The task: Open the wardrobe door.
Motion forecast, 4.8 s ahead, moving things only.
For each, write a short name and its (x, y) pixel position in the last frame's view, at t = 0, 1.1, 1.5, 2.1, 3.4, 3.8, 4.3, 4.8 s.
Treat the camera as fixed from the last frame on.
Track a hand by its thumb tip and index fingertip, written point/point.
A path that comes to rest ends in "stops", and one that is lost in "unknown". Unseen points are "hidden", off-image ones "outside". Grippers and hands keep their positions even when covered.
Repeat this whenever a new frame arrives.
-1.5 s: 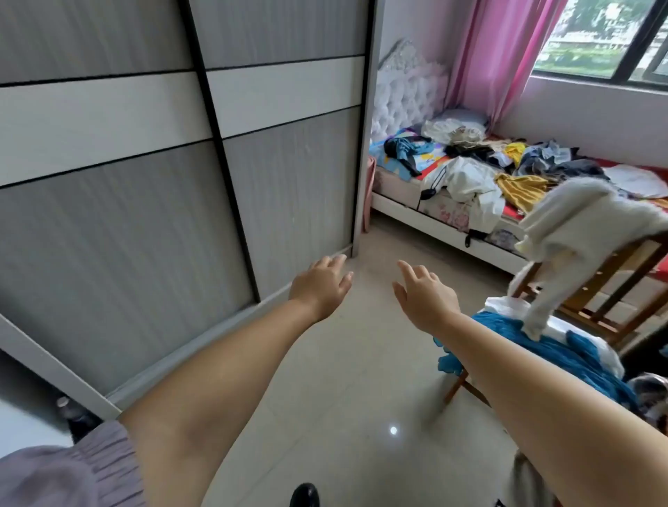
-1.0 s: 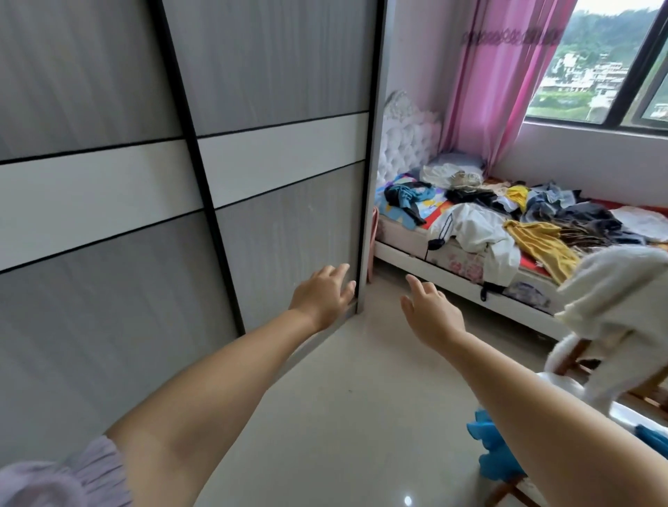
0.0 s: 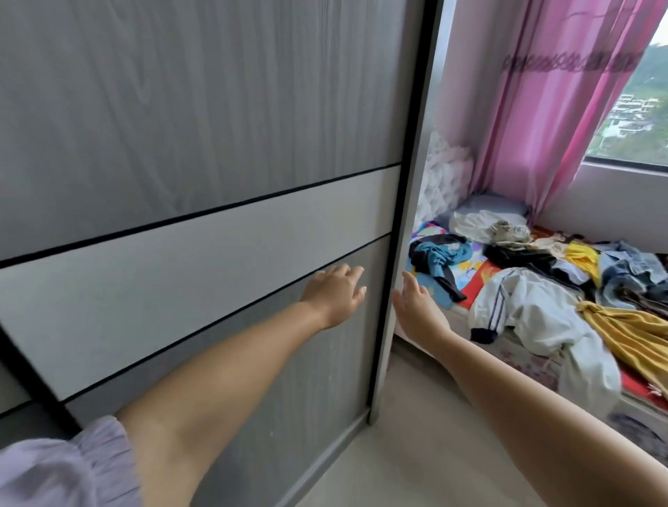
grey sliding wardrobe door with white band: (235, 256) (297, 188) (289, 207) (180, 246) outside outside outside (66, 377)
left hand: (362, 285)/(358, 266) (398, 187)/(405, 180) (387, 189)/(395, 180) (314, 208)/(322, 198) (94, 300)/(88, 311) (42, 317)/(41, 319) (103, 319)/(74, 308) (298, 268)/(296, 276)
right hand: (394, 289)/(405, 270) (388, 214)/(398, 219) (381, 213)/(392, 216) (311, 243)/(323, 239) (105, 341)/(120, 337) (79, 350)/(101, 345) (88, 343)/(103, 332) (350, 274)/(350, 270)

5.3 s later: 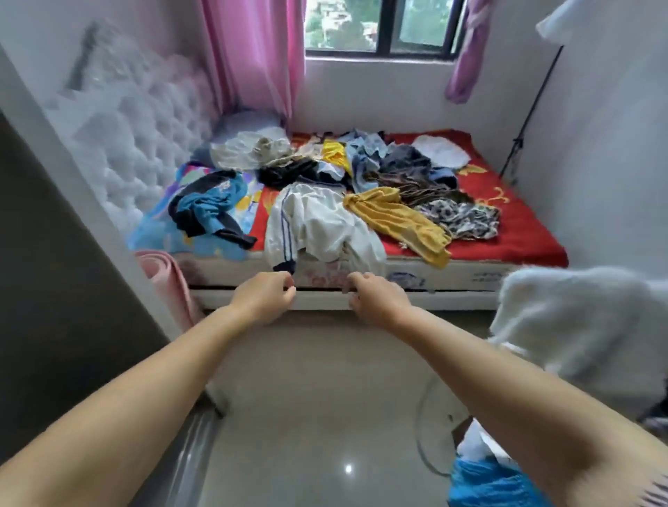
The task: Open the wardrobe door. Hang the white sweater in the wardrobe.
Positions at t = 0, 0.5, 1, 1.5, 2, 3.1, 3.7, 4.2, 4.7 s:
fluffy white sweater: (579, 329) (579, 329) (579, 329) (614, 357) (640, 348) (353, 274) (318, 317) (269, 361) (123, 367)
left hand: (294, 283)/(293, 286) (488, 284)/(483, 287) (622, 292)/(627, 290) outside outside (364, 197)/(374, 179) (289, 230)/(283, 232) (198, 274)/(196, 269) outside
right hand: (351, 290)/(350, 277) (547, 307)/(547, 300) outside outside outside (385, 196)/(377, 198) (303, 242)/(301, 238) (233, 306)/(221, 290) (29, 251)/(63, 278)

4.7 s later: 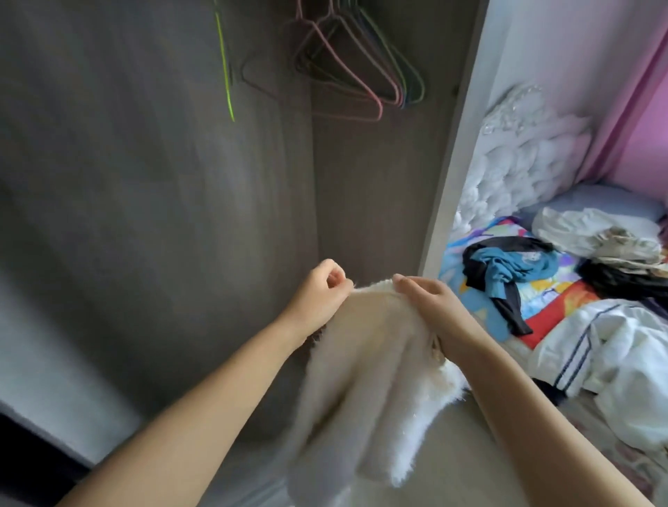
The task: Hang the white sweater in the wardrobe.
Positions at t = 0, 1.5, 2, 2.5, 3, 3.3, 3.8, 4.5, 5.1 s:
fluffy white sweater: (365, 382) (239, 282) (210, 294) (242, 315) (217, 318) (197, 303) (230, 332) (216, 319) (77, 258)
lime green hanger: (223, 63) (223, 63) (218, 73) (260, 119) (181, 146) (148, 154) (219, 254) (177, 190) outside
left hand: (349, 283)/(347, 285) (196, 178)/(205, 179) (168, 190)/(177, 192) (201, 226)/(216, 228) (173, 191)/(187, 196) (114, 163)/(125, 168) (127, 238)/(141, 243) (195, 232)/(200, 237) outside
right hand: (389, 272)/(388, 299) (222, 25)/(228, 42) (230, 84)/(234, 95) (311, 125)/(301, 158) (231, 177)/(209, 149) (202, 195)/(178, 190) (232, 279)/(235, 293) (190, 215)/(191, 205) outside

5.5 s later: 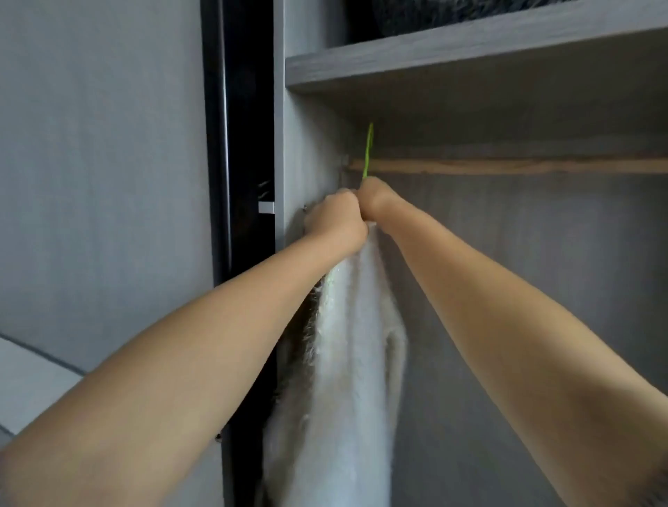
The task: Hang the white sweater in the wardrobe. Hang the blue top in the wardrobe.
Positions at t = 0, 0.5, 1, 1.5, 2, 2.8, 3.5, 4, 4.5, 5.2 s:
fluffy white sweater: (344, 376) (352, 364) (346, 424) stops
lime green hanger: (366, 172) (351, 213) (349, 216) hidden hidden hidden hidden hidden hidden hidden
left hand: (348, 214)/(344, 203) (337, 237)/(338, 215) (400, 299)/(402, 267) outside unknown
right hand: (350, 194)/(355, 213) (343, 238)/(343, 240) (453, 286)/(457, 254) outside unknown

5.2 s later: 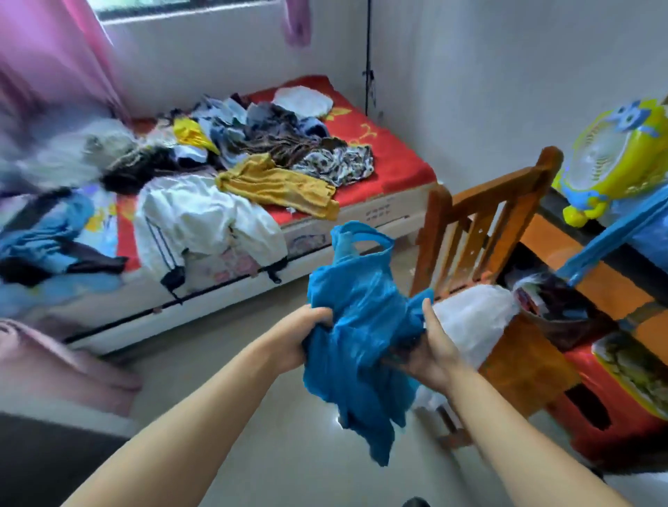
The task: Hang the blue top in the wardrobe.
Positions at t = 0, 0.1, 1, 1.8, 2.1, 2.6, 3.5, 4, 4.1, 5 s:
blue pleated top: (360, 335) (319, 344) outside outside outside outside outside outside outside outside
left hand: (336, 330)/(348, 320) (272, 371)/(295, 350) outside outside outside unknown
right hand: (418, 298)/(379, 314) (344, 295)/(319, 306) outside outside outside outside unknown

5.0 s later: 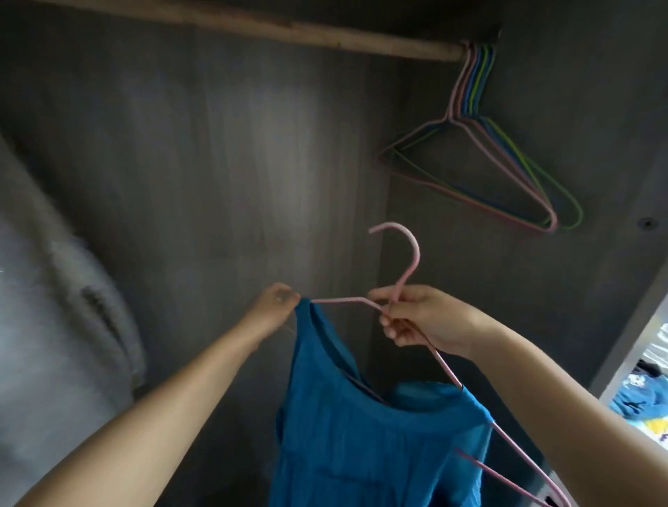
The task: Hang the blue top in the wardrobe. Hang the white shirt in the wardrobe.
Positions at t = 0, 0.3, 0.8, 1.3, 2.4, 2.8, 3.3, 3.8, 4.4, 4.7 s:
blue pleated top: (371, 434) (311, 393) (139, 326) (24, 330) hidden hidden hidden hidden hidden hidden
pink hanger: (402, 335) (309, 269) (28, 123) outside hidden hidden hidden hidden hidden hidden
left hand: (299, 292)/(297, 291) (330, 288)/(335, 299) (12, 126)/(10, 123) outside outside unknown
right hand: (380, 311)/(363, 302) (268, 236)/(262, 215) outside outside outside unknown

